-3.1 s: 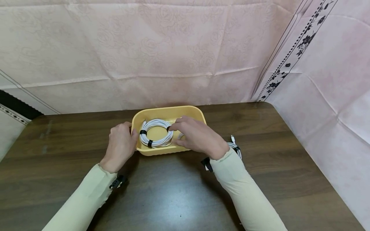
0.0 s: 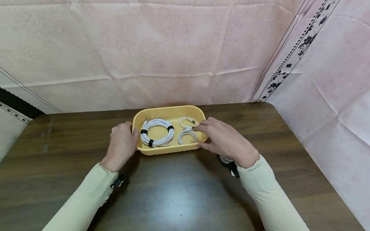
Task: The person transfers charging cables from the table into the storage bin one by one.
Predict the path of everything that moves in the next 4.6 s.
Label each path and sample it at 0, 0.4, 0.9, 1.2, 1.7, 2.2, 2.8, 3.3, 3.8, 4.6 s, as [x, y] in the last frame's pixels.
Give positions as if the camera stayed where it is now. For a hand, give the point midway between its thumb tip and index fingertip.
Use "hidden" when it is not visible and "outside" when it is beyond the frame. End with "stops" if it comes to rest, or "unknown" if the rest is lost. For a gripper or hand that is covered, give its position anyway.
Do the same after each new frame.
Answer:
right hand: [194, 139] [198, 140] [202, 141] [204, 141] [208, 141] [211, 144] [214, 145] [218, 147] [219, 151] [221, 155]

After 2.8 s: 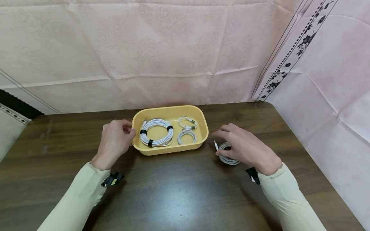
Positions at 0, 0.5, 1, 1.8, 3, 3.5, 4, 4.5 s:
right hand: [213, 145] [217, 147] [219, 150] [221, 155] stops

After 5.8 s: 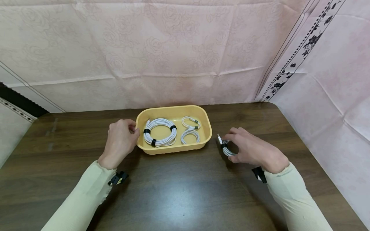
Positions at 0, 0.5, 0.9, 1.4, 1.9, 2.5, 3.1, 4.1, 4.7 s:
small coiled white charging cable with a black strap: [231, 148] [231, 145] [230, 143] [230, 141] [229, 140] [228, 138] [226, 136] [221, 134] [220, 133]
right hand: [226, 149] [224, 146] [223, 144] [223, 142] [222, 141] [221, 139] [220, 137] [214, 134] [213, 134]

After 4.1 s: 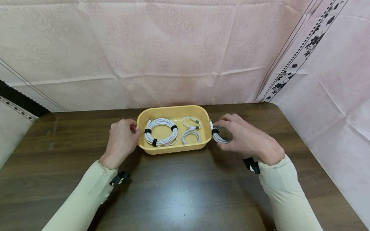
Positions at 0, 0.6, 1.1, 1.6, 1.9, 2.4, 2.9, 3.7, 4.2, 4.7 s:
small coiled white charging cable with a black strap: [222, 134] [221, 133] [218, 132] [216, 131] [214, 131] [211, 131] [208, 130] [204, 129] [200, 129] [197, 128]
right hand: [215, 135] [214, 134] [211, 133] [209, 132] [207, 131] [204, 131] [201, 131] [197, 131] [194, 130] [192, 129]

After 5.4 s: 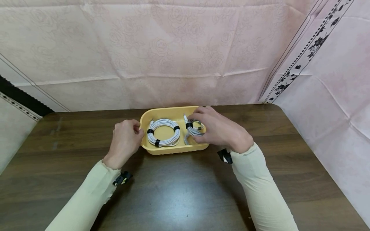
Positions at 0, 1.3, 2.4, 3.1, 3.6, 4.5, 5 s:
small coiled white charging cable with a black strap: [195, 128] [188, 126] [181, 126] [176, 127] [173, 127] [167, 129] [166, 130]
right hand: [189, 129] [183, 127] [176, 128] [170, 130] [167, 131] [162, 133] [159, 133]

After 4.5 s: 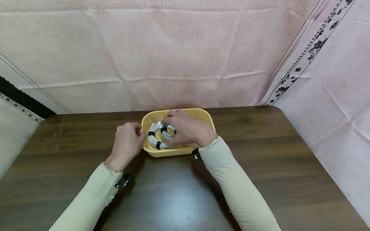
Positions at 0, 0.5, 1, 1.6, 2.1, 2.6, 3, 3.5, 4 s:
small coiled white charging cable with a black strap: [169, 131] [167, 132] [165, 132] [163, 133] stops
right hand: [163, 135] [161, 135] [159, 135] [158, 136] [158, 137] [156, 137] stops

